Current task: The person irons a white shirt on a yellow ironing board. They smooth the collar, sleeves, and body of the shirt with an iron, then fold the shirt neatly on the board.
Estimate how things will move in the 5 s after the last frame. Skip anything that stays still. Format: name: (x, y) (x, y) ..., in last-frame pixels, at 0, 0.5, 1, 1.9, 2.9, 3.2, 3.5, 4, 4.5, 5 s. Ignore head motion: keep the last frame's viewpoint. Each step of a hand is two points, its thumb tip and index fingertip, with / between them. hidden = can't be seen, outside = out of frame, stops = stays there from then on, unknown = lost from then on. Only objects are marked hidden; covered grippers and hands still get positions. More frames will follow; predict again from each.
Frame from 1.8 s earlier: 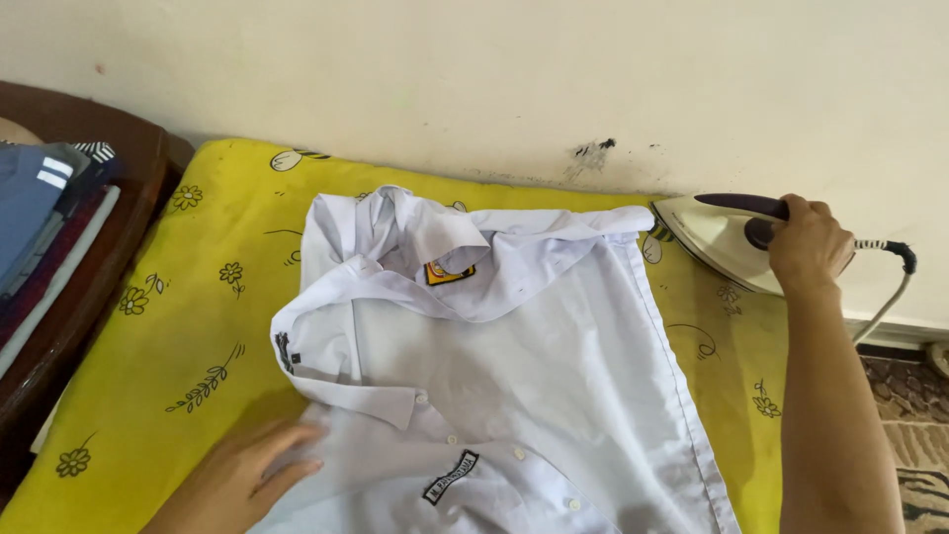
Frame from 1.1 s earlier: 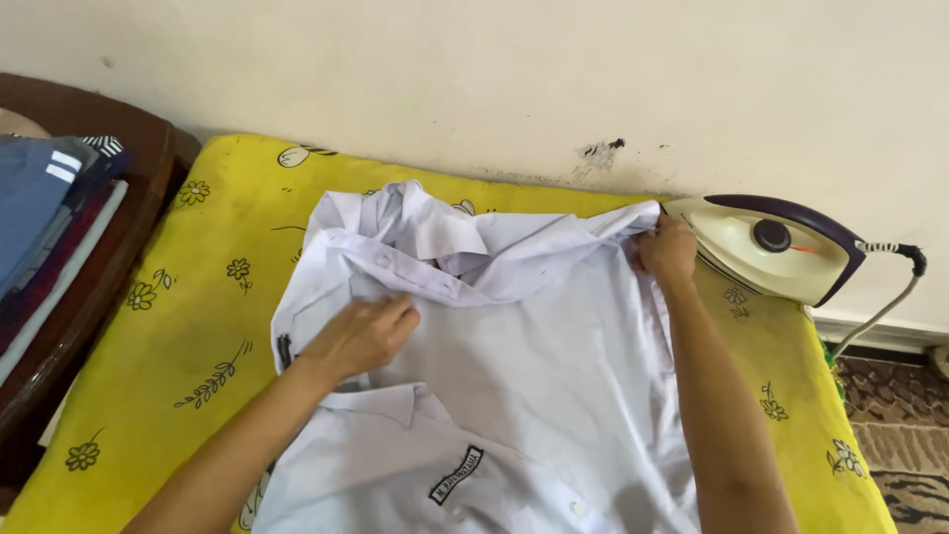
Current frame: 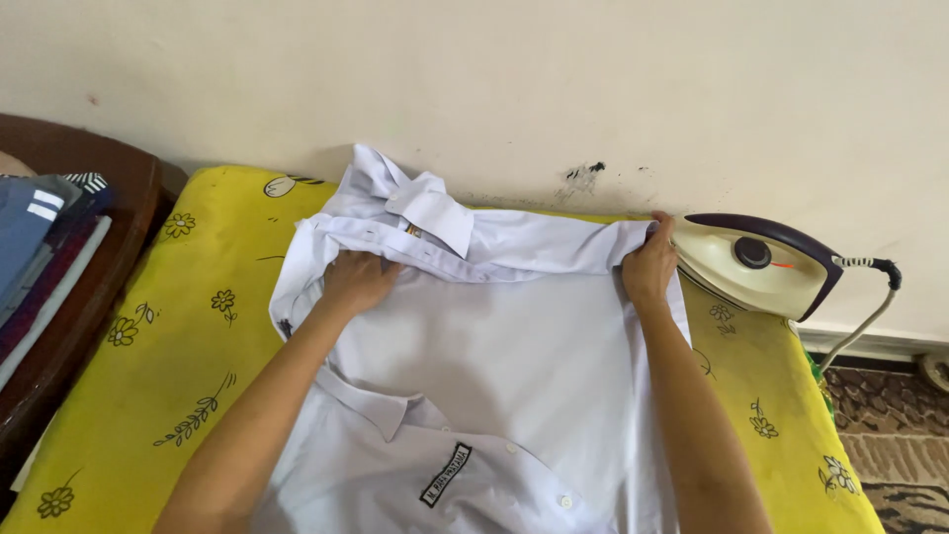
white collared shirt: (482, 363) (497, 370) (482, 386) (485, 393) (485, 392) (479, 392) (486, 383) (481, 374) (480, 373) (488, 369)
left hand: (407, 267)/(380, 260) (303, 456)/(282, 432) (282, 518)/(244, 472) (295, 494)/(304, 447) (387, 174)/(361, 147) (433, 313)/(430, 259) (365, 248)/(369, 247) (423, 300)/(418, 283) (422, 257)/(390, 252) (437, 252)/(412, 241)
right hand: (644, 240)/(658, 211) (729, 434)/(737, 443) (720, 496)/(746, 516) (702, 446)/(717, 441) (509, 310)/(516, 311) (491, 329)/(508, 309) (651, 236)/(650, 242) (673, 263)/(677, 259) (659, 263)/(669, 267) (680, 258)/(688, 259)

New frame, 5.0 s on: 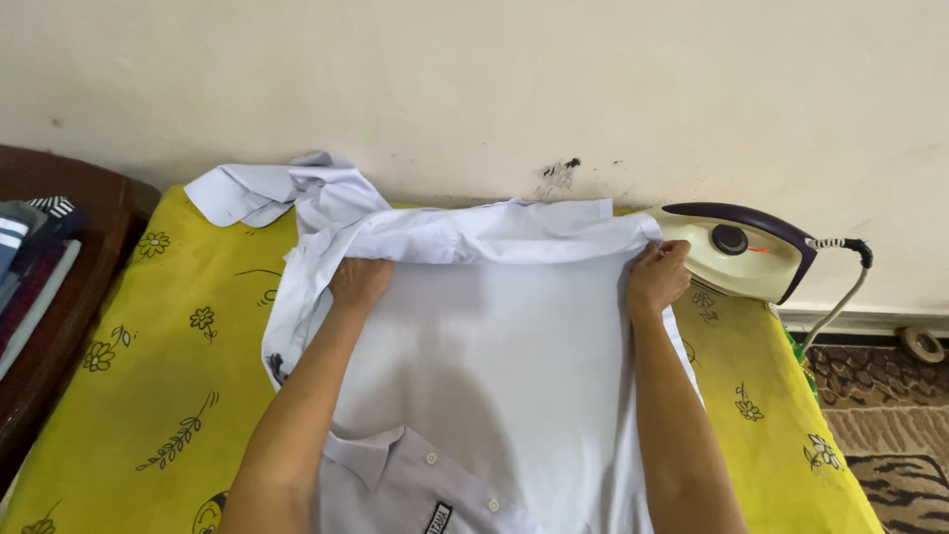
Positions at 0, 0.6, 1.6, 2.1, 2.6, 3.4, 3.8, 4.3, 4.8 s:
cream and purple iron: (730, 251) (730, 251) (787, 308) (676, 292) (696, 321) (620, 269) (585, 353) (535, 305) (476, 280)
left hand: (417, 257)/(391, 248) (355, 358)/(347, 316) (281, 476)/(224, 416) (278, 468)/(208, 414) (279, 461)/(206, 413) (412, 366)/(415, 325) (414, 308)/(419, 272) (404, 311)/(409, 297) (307, 318)/(260, 259)
right hand: (659, 250)/(666, 249) (634, 355)/(656, 329) (757, 267)/(811, 280) (642, 256)/(695, 265) (667, 277)/(719, 287) (587, 251)/(625, 239) (559, 351)/(579, 322) (501, 302)/(528, 275) (440, 278)/(466, 248)

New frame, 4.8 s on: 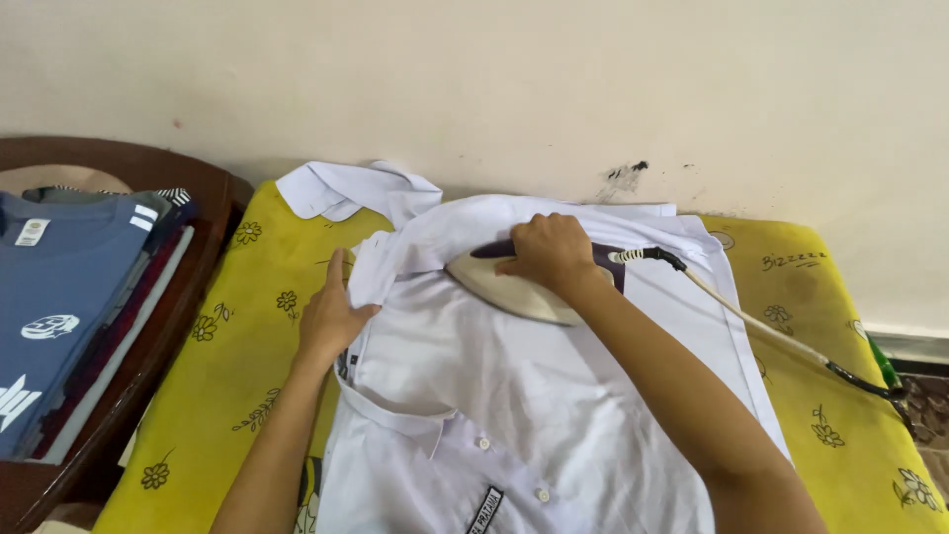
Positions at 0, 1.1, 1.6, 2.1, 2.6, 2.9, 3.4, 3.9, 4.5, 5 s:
cream and purple iron: (534, 282) (454, 318) (550, 310) (723, 339) (704, 298) (739, 483) (705, 318) (708, 449) (479, 411) (447, 404)
left hand: (374, 309)/(335, 252) (339, 287)/(303, 235) (345, 305)/(314, 246) (345, 308)/(314, 246) (348, 304)/(306, 248) (334, 349)/(287, 305) (333, 431)/(287, 377) (318, 447)/(262, 395) (321, 398)/(275, 367) (319, 381)/(280, 314)
right hand: (498, 278)/(524, 249) (419, 310)/(444, 286) (516, 296)/(548, 276) (701, 326)/(735, 302) (671, 287)/(719, 276) (698, 488)/(747, 461) (668, 301)/(720, 296) (689, 442)/(711, 424) (460, 411)/(478, 381) (416, 396)/(435, 371)

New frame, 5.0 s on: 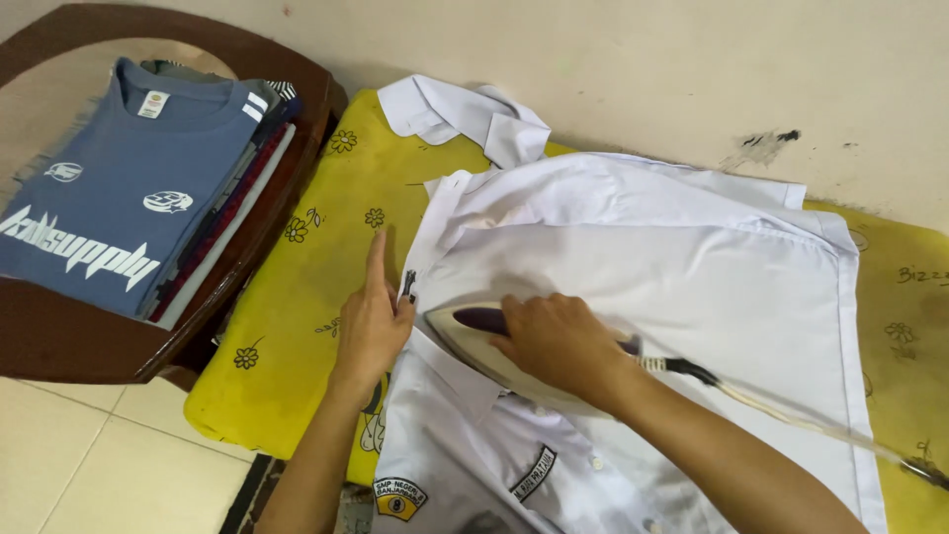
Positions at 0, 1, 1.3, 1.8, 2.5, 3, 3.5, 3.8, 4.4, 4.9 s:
white collared shirt: (623, 334) (619, 345) (617, 345) (625, 349) (611, 357) (615, 349) (614, 339) (600, 344) (600, 334) (598, 333)
cream and purple iron: (526, 350) (511, 280) (495, 299) (490, 305) (521, 311) (534, 290) (623, 364) (687, 286) (782, 416) (799, 358)
left hand: (404, 302)/(376, 229) (413, 250)/(397, 187) (409, 254)/(388, 188) (406, 254)/(382, 190) (408, 247)/(373, 176) (405, 253)/(362, 181) (406, 254)/(364, 183) (405, 254)/(364, 184) (403, 255)/(362, 186) (409, 291)/(348, 236)
right hand: (498, 336)/(518, 316) (474, 258)/(499, 242) (471, 276)/(488, 258) (464, 283)/(483, 269) (490, 297)/(499, 270) (506, 274)/(510, 244) (595, 365)/(618, 336) (665, 267)/(703, 255) (752, 387)/(797, 380) (775, 338)/(822, 330)

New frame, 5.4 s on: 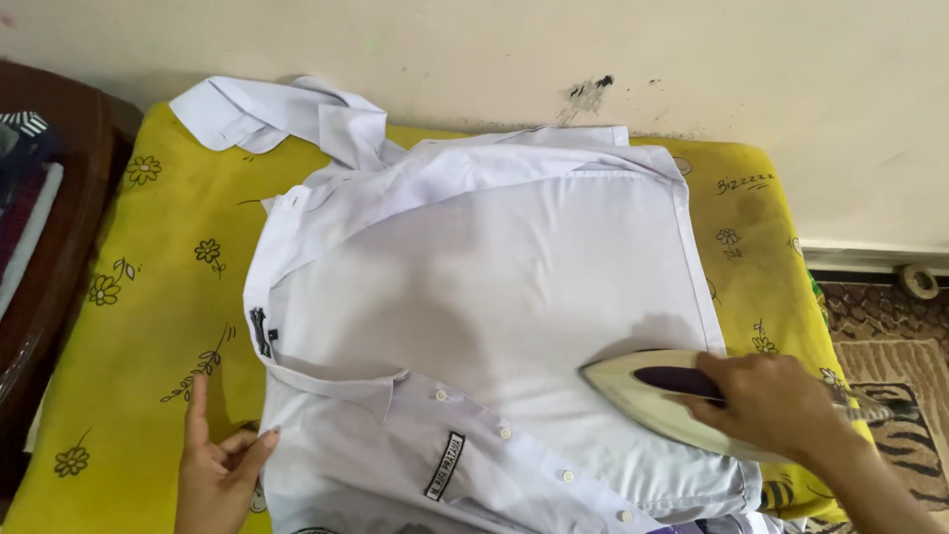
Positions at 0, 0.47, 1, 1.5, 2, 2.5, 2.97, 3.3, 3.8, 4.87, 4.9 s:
white collared shirt: (482, 311) (481, 320) (472, 322) (467, 325) (469, 338) (498, 336) (501, 339) (512, 344) (511, 352) (492, 349) (491, 349)
cream and purple iron: (700, 402) (513, 405) (719, 465) (692, 472) (640, 427) (463, 372) (589, 475) (450, 463) (592, 498) (405, 392) (394, 390)
left hand: (271, 435)/(196, 376) (264, 438)/(187, 382) (263, 437)/(189, 380) (257, 438)/(186, 382) (362, 418)/(420, 367) (337, 528)/(360, 510) (339, 522)/(348, 523) outside outside (233, 423)/(199, 337) (230, 423)/(199, 335)
right hand: (680, 401)/(703, 377) (486, 421)/(513, 394) (693, 478)/(720, 462) (663, 496)/(689, 477) (612, 424)/(646, 404) (425, 377)/(443, 346) (566, 526)/(522, 465) (432, 512)/(364, 484) outside/(524, 506) (373, 389)/(340, 350) (356, 383)/(328, 344)

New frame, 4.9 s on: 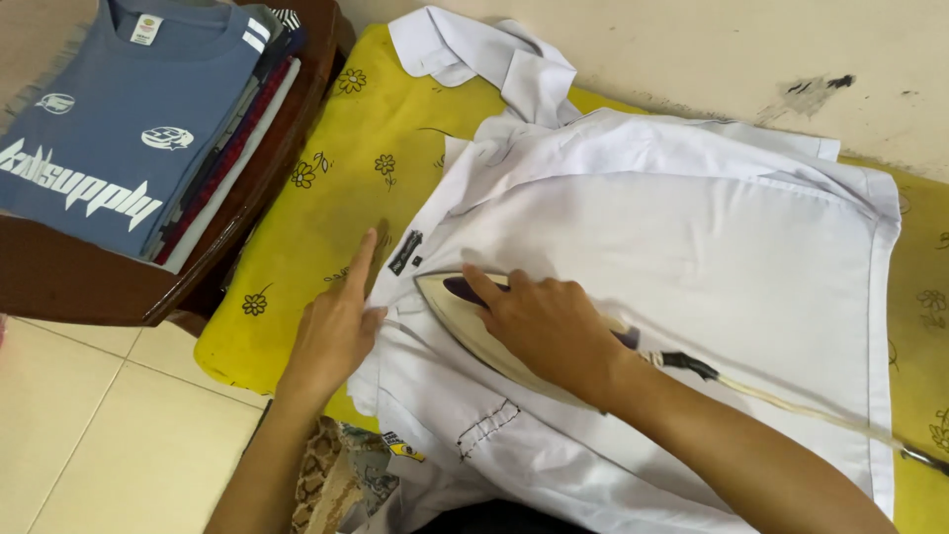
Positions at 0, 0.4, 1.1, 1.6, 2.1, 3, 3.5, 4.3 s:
white collared shirt: (623, 326) (621, 320) (626, 318) (620, 319) (627, 320) (603, 314) (610, 309) (587, 291)
cream and purple iron: (522, 334) (495, 362) (488, 339) (507, 333) (521, 278) (584, 212) (546, 223) (459, 221)
left hand: (373, 315)/(369, 232) (372, 296)/(356, 208) (373, 290)/(366, 204) (379, 287)/(376, 199) (369, 290)/(364, 202) (457, 220)/(495, 183) (417, 210)/(407, 147) (378, 290)/(341, 210)
right hand: (491, 316)/(473, 273) (444, 373)/(438, 329) (449, 342)/(431, 302) (470, 329)/(452, 292) (489, 285)/(478, 256) (552, 188)/(578, 167) (508, 203)/(530, 181) (448, 274)/(449, 224)

